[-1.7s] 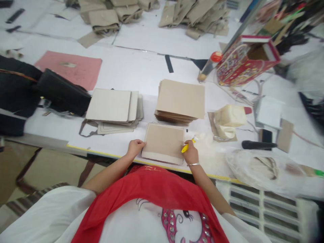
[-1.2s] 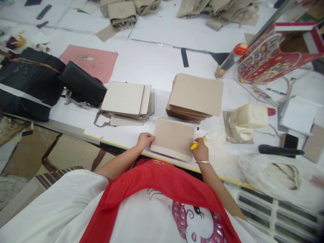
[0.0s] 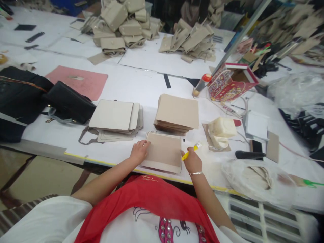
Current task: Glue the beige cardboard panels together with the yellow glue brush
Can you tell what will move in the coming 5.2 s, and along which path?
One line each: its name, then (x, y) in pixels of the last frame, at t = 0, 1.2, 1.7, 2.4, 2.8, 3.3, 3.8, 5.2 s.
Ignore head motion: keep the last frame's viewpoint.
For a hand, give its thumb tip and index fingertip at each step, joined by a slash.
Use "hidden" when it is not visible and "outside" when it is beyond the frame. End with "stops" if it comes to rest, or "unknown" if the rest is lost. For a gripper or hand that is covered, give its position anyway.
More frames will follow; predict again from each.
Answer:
yellow glue brush: (190, 152) (207, 162) (191, 160) (197, 161) (192, 154) (185, 141) stops
thin translucent white strip: hidden hidden (191, 157) (187, 156) (170, 146) (164, 138) stops
left hand: (147, 151)/(150, 144) (160, 157)/(164, 152) (161, 157)/(164, 152) (185, 158)/(185, 154) (159, 142)/(158, 144) (150, 136)/(149, 139) stops
right hand: (183, 152)/(187, 150) (202, 159)/(201, 156) (191, 160)/(188, 157) (190, 160)/(192, 156) (185, 153)/(189, 150) (179, 141)/(183, 138) stops

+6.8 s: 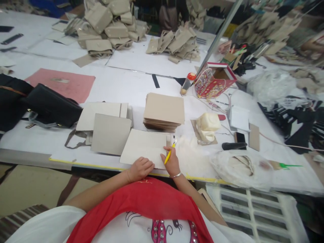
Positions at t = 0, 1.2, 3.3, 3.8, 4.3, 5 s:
yellow glue brush: (170, 153) (195, 115) hidden hidden hidden (178, 156)
beige cardboard panel: (165, 109) (165, 109) (169, 83) (165, 117) (161, 147) (153, 146)
light grey panel: (111, 134) (94, 113) (97, 113) stops
left hand: (151, 169)/(154, 166) (97, 94)/(93, 94) (170, 120)/(169, 108) unknown
right hand: (162, 154)/(166, 149) (199, 111)/(190, 111) unknown

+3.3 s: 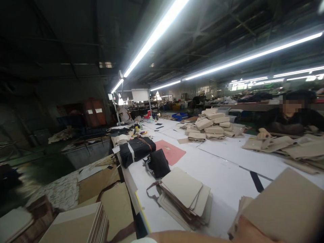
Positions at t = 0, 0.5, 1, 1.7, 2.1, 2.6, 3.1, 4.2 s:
beige cardboard panel: (289, 209) outside outside outside outside outside outside outside

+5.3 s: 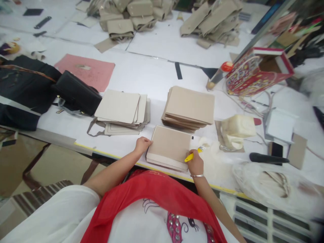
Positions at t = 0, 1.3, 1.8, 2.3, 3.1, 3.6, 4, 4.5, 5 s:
yellow glue brush: (193, 155) (192, 153) (208, 153) (177, 132) (215, 160) (222, 159) (201, 156) (199, 141) (195, 137)
thin translucent white strip: hidden hidden hidden hidden hidden (210, 150) (189, 152) (175, 136) (173, 133)
left hand: (152, 141)/(151, 143) (153, 141)/(150, 143) (160, 144)/(163, 139) (169, 154)/(172, 148) (171, 155)/(176, 151) (176, 155)/(179, 146) (189, 150)/(185, 150) (164, 133)/(162, 136) (160, 129)/(157, 134)
right hand: (188, 154)/(190, 153) (188, 153)/(189, 152) (197, 150)/(203, 147) (176, 129)/(174, 130) (211, 161)/(212, 158) (217, 158)/(219, 153) (193, 160)/(196, 153) (191, 141)/(196, 138) (189, 135)/(194, 134)

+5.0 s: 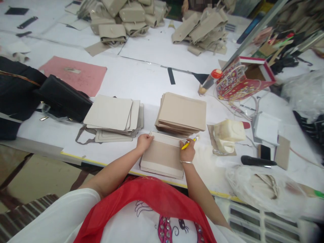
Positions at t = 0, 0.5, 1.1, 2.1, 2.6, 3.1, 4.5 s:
yellow glue brush: (189, 143) (189, 144) (203, 149) (196, 160) (193, 166) hidden (212, 144)
light grey panel: (109, 112) (109, 112) (109, 112) (117, 128) (165, 154) stops
left hand: (154, 136)/(151, 142) (153, 137)/(150, 142) (149, 139)/(147, 139) (124, 152)/(129, 149) (169, 181)/(171, 177) (175, 173)/(180, 160) (189, 137)/(192, 125)
right hand: (182, 142)/(187, 140) (182, 141)/(187, 140) (191, 146)/(198, 144) (187, 159)/(191, 156) (186, 168)/(187, 161) unknown

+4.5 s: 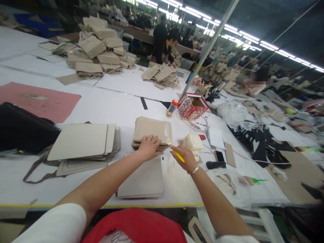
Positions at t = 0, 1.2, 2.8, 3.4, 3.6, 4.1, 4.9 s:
yellow glue brush: (176, 153) (160, 155) (183, 162) (170, 177) (168, 176) (166, 175) (166, 174)
beige cardboard panel: (153, 131) (153, 131) (149, 135) (142, 174) (142, 170) stops
left hand: (160, 150)/(161, 140) (142, 196)/(147, 188) (152, 153)/(146, 145) (121, 177)/(121, 182) (122, 174)/(121, 179) (123, 169)/(121, 175) (124, 170)/(121, 175)
right hand: (173, 151)/(171, 147) (156, 152)/(155, 155) (176, 160)/(179, 158) (163, 179)/(165, 177) (161, 178)/(164, 176) (160, 175)/(162, 174) (161, 175)/(161, 173)

